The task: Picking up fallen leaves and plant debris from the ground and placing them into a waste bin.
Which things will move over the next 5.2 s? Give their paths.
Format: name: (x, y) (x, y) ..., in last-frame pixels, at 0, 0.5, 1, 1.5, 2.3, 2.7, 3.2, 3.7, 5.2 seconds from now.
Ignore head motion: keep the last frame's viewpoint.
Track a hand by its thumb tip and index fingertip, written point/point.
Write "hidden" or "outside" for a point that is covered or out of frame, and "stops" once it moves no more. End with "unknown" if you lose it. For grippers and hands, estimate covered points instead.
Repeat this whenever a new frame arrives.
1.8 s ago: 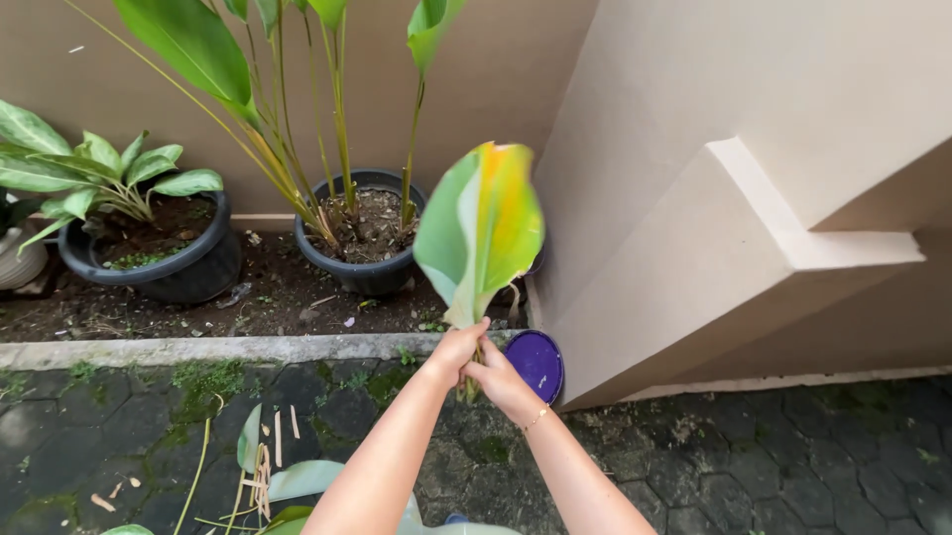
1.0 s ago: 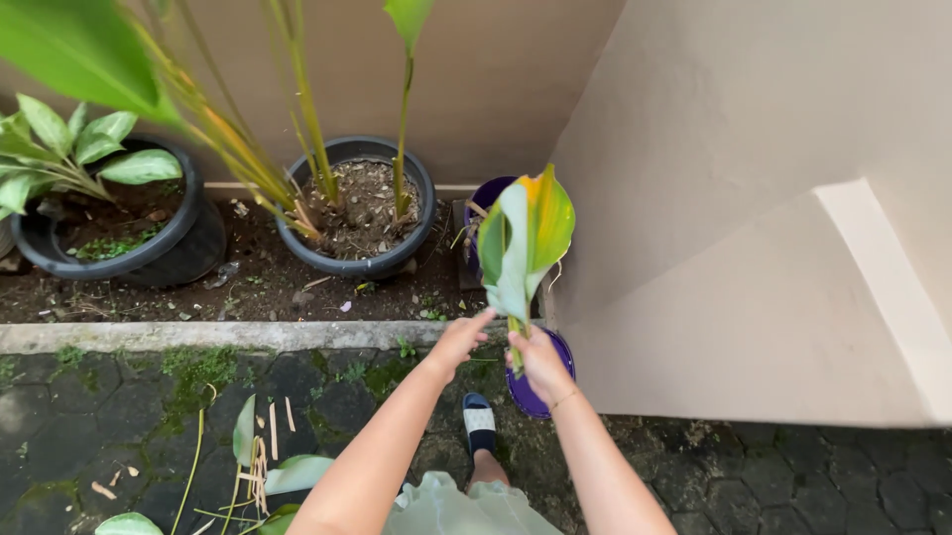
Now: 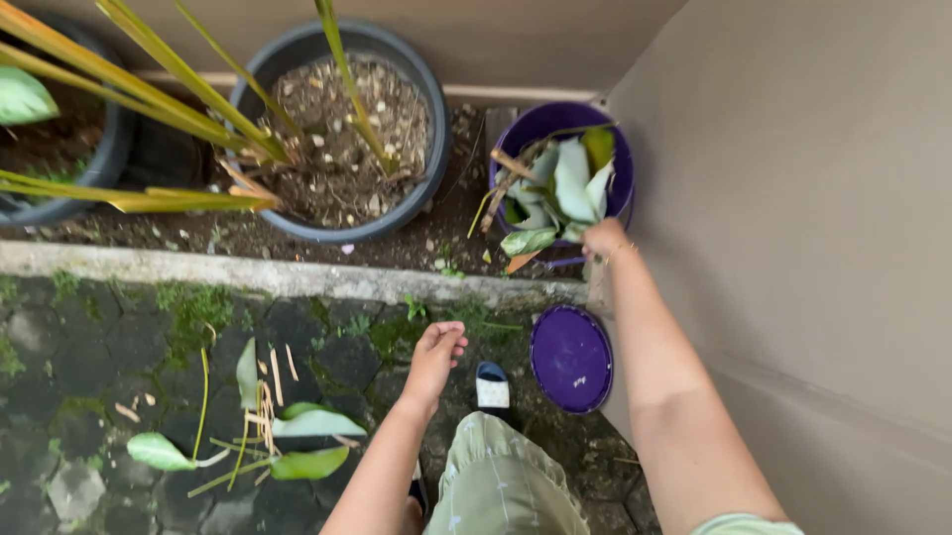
bunch of green and yellow leaves: (580, 181) (572, 152) (561, 165) stops
large green leaf with bunched stalks: (250, 383) (250, 383) (250, 383) (250, 383) (250, 383) (250, 383) (250, 383) (250, 383) (277, 394)
left hand: (456, 331)/(462, 328) (463, 322)/(468, 321) (450, 332)/(455, 326) (252, 484)/(247, 451) outside outside outside outside (251, 481)/(260, 476)
right hand: (581, 236)/(584, 243) (566, 200)/(595, 181) (533, 232)/(551, 209) (308, 432)/(304, 394) outside outside outside outside/(156, 528) (314, 392)/(321, 376)

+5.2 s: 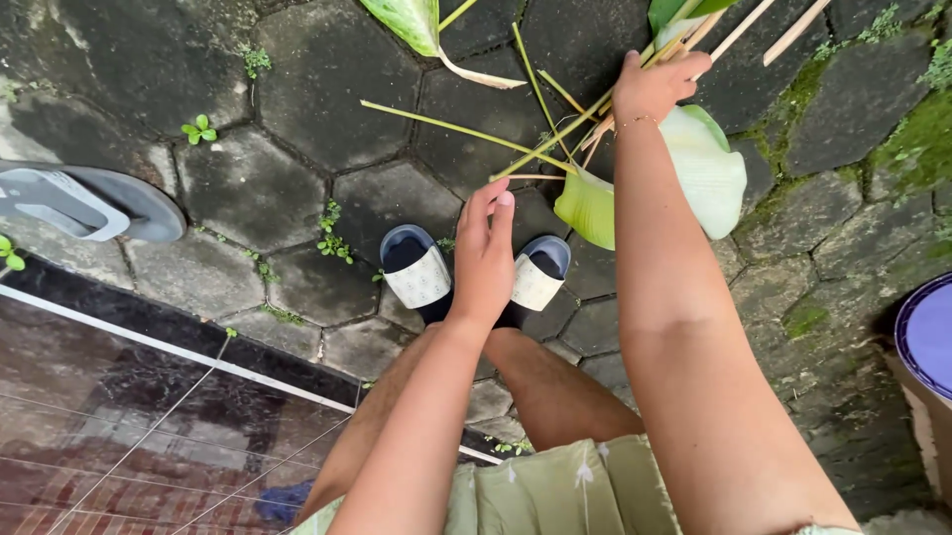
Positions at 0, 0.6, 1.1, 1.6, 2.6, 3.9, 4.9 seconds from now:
large green leaf with bunched stalks: (677, 22) (699, 34) (863, 46) outside hidden hidden hidden
pale grey-green leaf: (705, 171) (705, 171) (722, 103) (562, 119) stops
yellow-green oval leaf: (589, 208) (589, 208) (664, 199) (679, 203) hidden (568, 214) (568, 214)
left hand: (507, 199)/(506, 182) (506, 196)/(512, 183) (583, 210)/(534, 181) (623, 243)/(613, 199) unknown
right hand: (632, 58)/(690, 53) (649, 77)/(707, 66) (778, 57)/(838, 30) (753, 202)/(791, 182) unknown

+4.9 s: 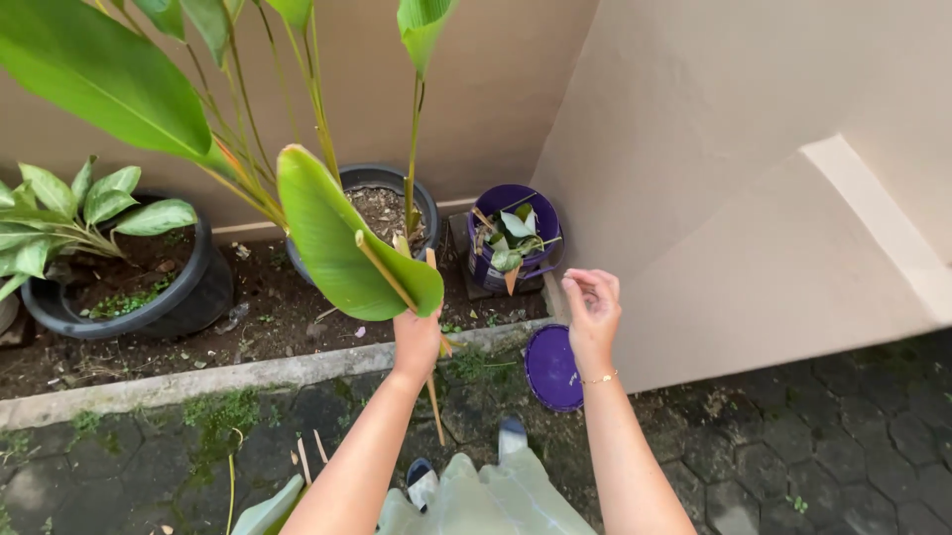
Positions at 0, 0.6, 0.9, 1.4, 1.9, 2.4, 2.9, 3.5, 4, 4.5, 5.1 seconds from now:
large green leaf with bunched stalks: (361, 253) (336, 248) (295, 276) (221, 307) (186, 316) (271, 262) (292, 250) (244, 246) (239, 266) (339, 267) (379, 257)
dry tan stalk: (573, 285) (565, 222) (495, 220) stops
bent dry brown stalk: hidden hidden hidden (432, 297) (426, 295) (460, 278) (450, 313) (480, 317) (549, 276) (574, 235) (559, 197)
left hand: (437, 295)/(439, 298) (424, 283)/(426, 283) (399, 279)/(402, 287) (326, 261)/(337, 266) (289, 278)/(315, 288) (369, 267)/(380, 283) (383, 264)/(394, 277) (355, 252)/(371, 268) (348, 265)/(353, 277) (430, 282)/(437, 286) (463, 281)/(473, 290)
right hand: (567, 281)/(572, 275) (570, 203)/(576, 201) (554, 187)/(563, 195) (433, 315)/(444, 301) (459, 286)/(452, 286) (476, 240)/(470, 244) (440, 274)/(442, 276) (466, 279)/(483, 278) (588, 231)/(585, 239) (594, 218)/(596, 224) (576, 191)/(584, 191)

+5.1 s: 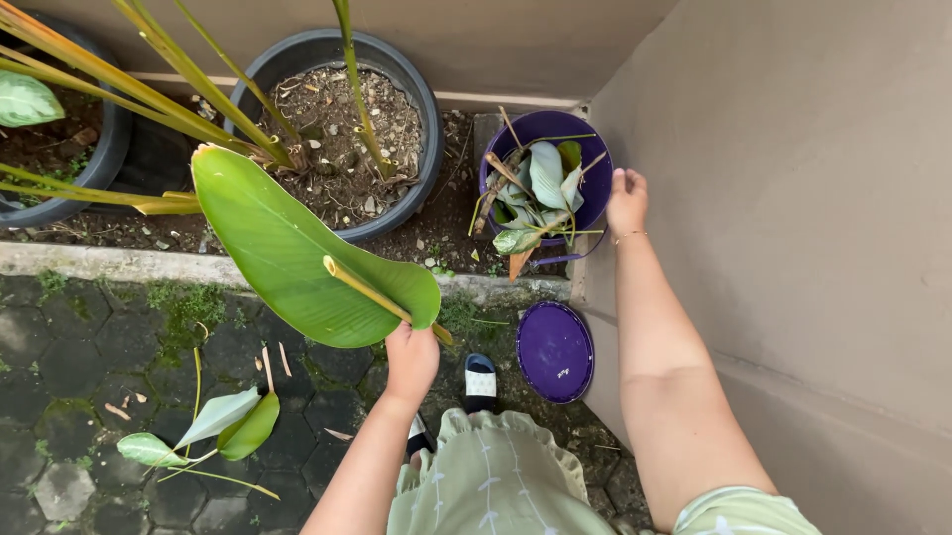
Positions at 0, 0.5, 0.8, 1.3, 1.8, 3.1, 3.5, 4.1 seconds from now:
large green leaf with bunched stalks: (315, 260) (371, 238) (472, 264) (448, 377) (450, 355) (348, 246) (382, 223) (447, 224)
left hand: (425, 308)/(437, 319) (444, 318)/(451, 324) (436, 348)/(447, 330) (398, 395)/(391, 378) (382, 380)/(377, 364) (379, 343)/(402, 319) (376, 327)/(398, 292) (421, 326)/(418, 329)
right hand: (616, 170)/(627, 167) (539, 241)/(531, 239) (453, 338)/(527, 274) (464, 381)/(477, 380) (432, 409)/(464, 394) (383, 380)/(381, 359) (421, 359)/(399, 353) (435, 345)/(445, 313)

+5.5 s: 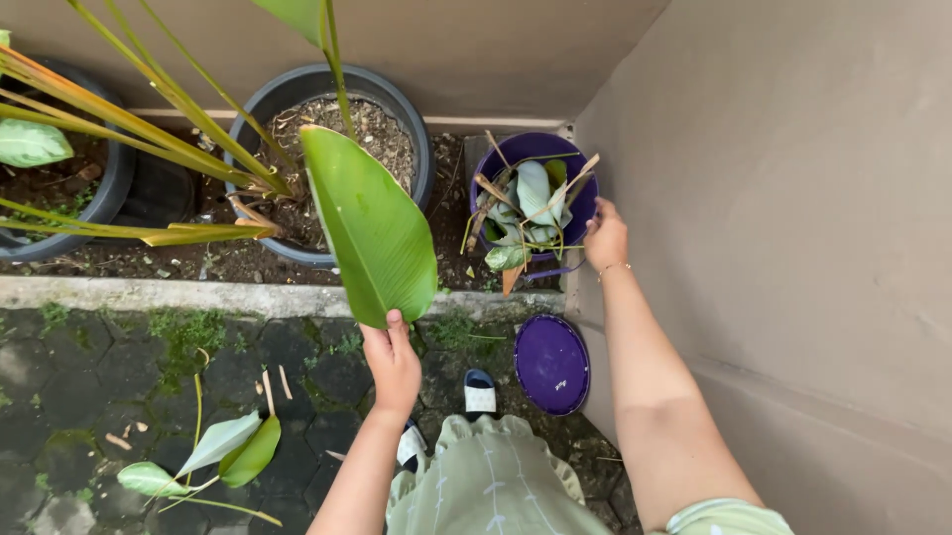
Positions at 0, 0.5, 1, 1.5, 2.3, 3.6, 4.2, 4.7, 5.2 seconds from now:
large green leaf with bunched stalks: (372, 235) (493, 236) (474, 344) (484, 329) (417, 343) (548, 306) (584, 204) (583, 157) (583, 157)
left hand: (392, 312)/(392, 300) (460, 317)/(459, 311) (446, 358)/(437, 344) (426, 342)/(413, 344) (382, 306)/(408, 312) (543, 256)/(551, 258) (479, 262)/(486, 261) (477, 267)/(476, 263) (455, 311)/(465, 317)
right hand: (591, 222)/(600, 198) (531, 254)/(560, 220) (480, 353)/(494, 321) (484, 329)/(496, 296) (434, 364)/(437, 362) (546, 276)/(556, 250) (573, 196)/(575, 173) (566, 186)/(578, 165) (512, 302)/(511, 295)

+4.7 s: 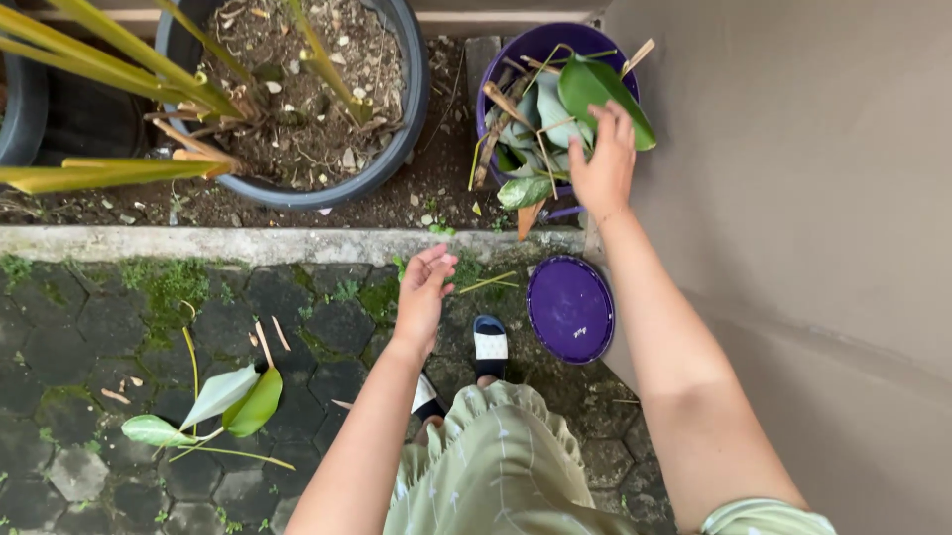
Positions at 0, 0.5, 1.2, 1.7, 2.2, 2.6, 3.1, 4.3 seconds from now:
short yellow-green stem pieces: (488, 281) (488, 281) (488, 281) (456, 264) (449, 266) (424, 255) (563, 166) hidden
left hand: (446, 261)/(446, 250) (423, 301)/(437, 306) (434, 309)/(438, 305) (438, 307)/(440, 303) (440, 305)/(443, 301) (443, 304)/(445, 298) (459, 294)/(466, 285) (212, 508)/(229, 429)
right hand: (573, 140)/(593, 107) (495, 285)/(494, 275) (492, 263)/(490, 255) (490, 264)/(489, 256) (487, 267)/(488, 260) (477, 263)/(480, 256) (580, 106)/(591, 98) (292, 432)/(275, 390)

